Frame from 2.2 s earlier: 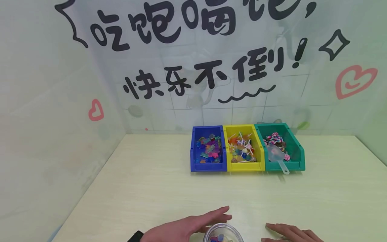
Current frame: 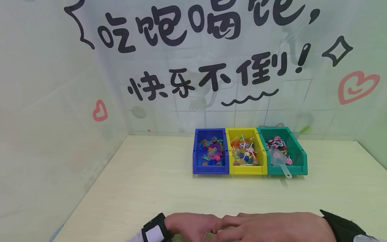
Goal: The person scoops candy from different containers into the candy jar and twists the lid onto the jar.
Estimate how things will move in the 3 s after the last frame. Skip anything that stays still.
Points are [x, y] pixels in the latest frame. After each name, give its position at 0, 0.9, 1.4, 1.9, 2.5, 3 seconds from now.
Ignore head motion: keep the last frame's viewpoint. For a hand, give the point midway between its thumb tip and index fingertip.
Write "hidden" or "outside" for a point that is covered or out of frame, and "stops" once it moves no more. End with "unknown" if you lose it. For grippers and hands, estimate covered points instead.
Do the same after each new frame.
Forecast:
left hand: [226, 241] [236, 231] [238, 231] [237, 228] [240, 231] [240, 225]
right hand: outside outside [226, 234] outside outside outside

